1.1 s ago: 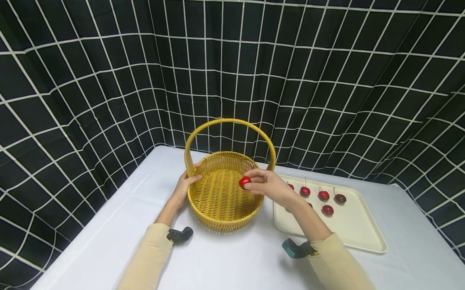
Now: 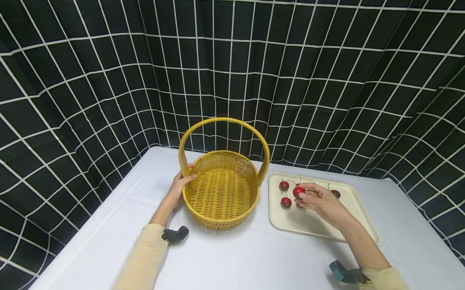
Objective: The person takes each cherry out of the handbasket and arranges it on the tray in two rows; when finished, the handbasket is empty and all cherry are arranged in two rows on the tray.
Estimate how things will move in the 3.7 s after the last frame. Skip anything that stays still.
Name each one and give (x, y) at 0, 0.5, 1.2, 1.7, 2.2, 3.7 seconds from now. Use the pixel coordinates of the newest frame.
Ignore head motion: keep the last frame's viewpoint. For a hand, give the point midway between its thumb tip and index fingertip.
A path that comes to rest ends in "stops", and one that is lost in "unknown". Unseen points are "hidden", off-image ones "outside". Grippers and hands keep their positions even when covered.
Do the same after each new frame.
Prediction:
red cherry: (299, 192) (323, 194) (340, 206) (341, 210) stops
left hand: (200, 169) (199, 169) (199, 170) (200, 170) (199, 170) (160, 136)
right hand: (303, 192) (329, 194) (342, 205) (347, 210) (348, 208) (407, 171)

